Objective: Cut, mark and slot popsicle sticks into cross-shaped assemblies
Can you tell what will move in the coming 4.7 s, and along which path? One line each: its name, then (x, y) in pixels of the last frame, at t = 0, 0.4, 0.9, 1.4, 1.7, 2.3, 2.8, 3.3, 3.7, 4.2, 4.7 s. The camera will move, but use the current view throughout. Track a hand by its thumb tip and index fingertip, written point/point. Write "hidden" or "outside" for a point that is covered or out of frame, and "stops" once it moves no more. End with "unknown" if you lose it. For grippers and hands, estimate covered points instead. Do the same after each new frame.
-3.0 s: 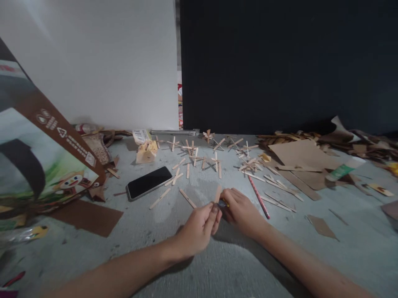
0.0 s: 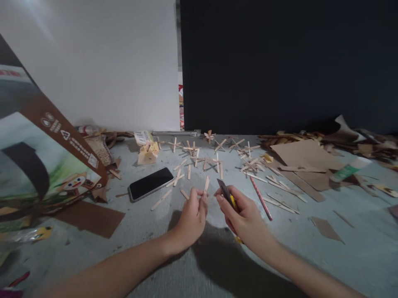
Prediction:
wooden popsicle stick: (205, 190) (215, 200) (216, 201) (216, 199) (216, 199) (206, 197) (207, 197) (205, 191) (212, 189) (219, 198) (220, 199)
yellow and black utility knife: (231, 203) (236, 199) (237, 198) (236, 198) (236, 196) (229, 208) (229, 209) (228, 210) (229, 201) stops
left hand: (209, 195)/(206, 201) (213, 198)/(211, 210) (215, 199)/(215, 210) (213, 198)/(214, 209) (212, 198)/(212, 209) (203, 187)/(197, 202) (202, 186)/(198, 201) (215, 195)/(213, 199) (212, 193)/(213, 203) (218, 201)/(219, 214) (219, 202)/(221, 215)
right hand: (216, 195)/(217, 201) (220, 189)/(220, 191) (221, 185)/(224, 194) (222, 187)/(228, 201) (222, 188)/(223, 194) (216, 194)/(218, 206) (216, 194)/(221, 206) (216, 196)/(218, 205) (232, 205)/(218, 199) (230, 205)/(218, 210) (230, 204)/(221, 210)

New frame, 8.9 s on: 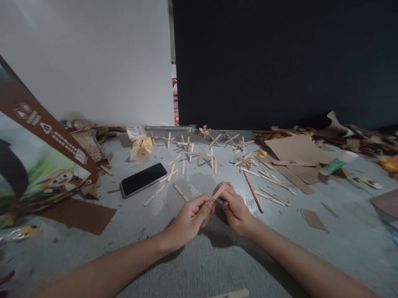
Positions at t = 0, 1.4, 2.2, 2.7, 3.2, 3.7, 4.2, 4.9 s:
left hand: (212, 201)/(210, 215) (213, 202)/(211, 215) (214, 203)/(212, 216) (215, 203)/(210, 216) (218, 209)/(211, 224) (215, 208)/(210, 222) stops

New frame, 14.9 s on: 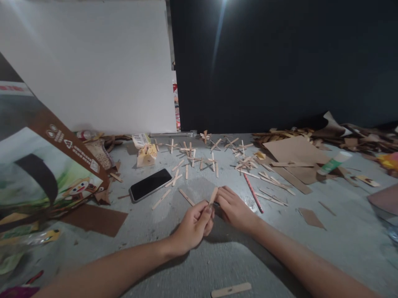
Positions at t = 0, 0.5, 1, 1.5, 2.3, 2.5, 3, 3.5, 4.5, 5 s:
wooden popsicle stick: (211, 201) (209, 200) (212, 200) (205, 196) (207, 196) (208, 196) (204, 195) stops
yellow and black utility knife: (217, 205) (216, 204) (217, 206) (220, 202) (224, 205) (217, 211) (215, 213) (216, 217) (229, 235) (228, 235)
left hand: (211, 206)/(210, 219) (211, 206)/(210, 218) (212, 206)/(210, 218) (208, 200)/(209, 211) (209, 201)/(203, 208) (207, 200)/(205, 208) (203, 198)/(204, 202) (203, 197)/(206, 198) (203, 196)/(200, 203) (203, 197)/(200, 203)
right hand: (221, 205)/(212, 210) (221, 203)/(212, 208) (219, 204)/(213, 210) (218, 197)/(211, 199) (220, 203)/(210, 197) (215, 212)/(202, 198) (213, 213)/(201, 196) (216, 213)/(202, 207) (207, 205)/(210, 219) (207, 205)/(210, 219)

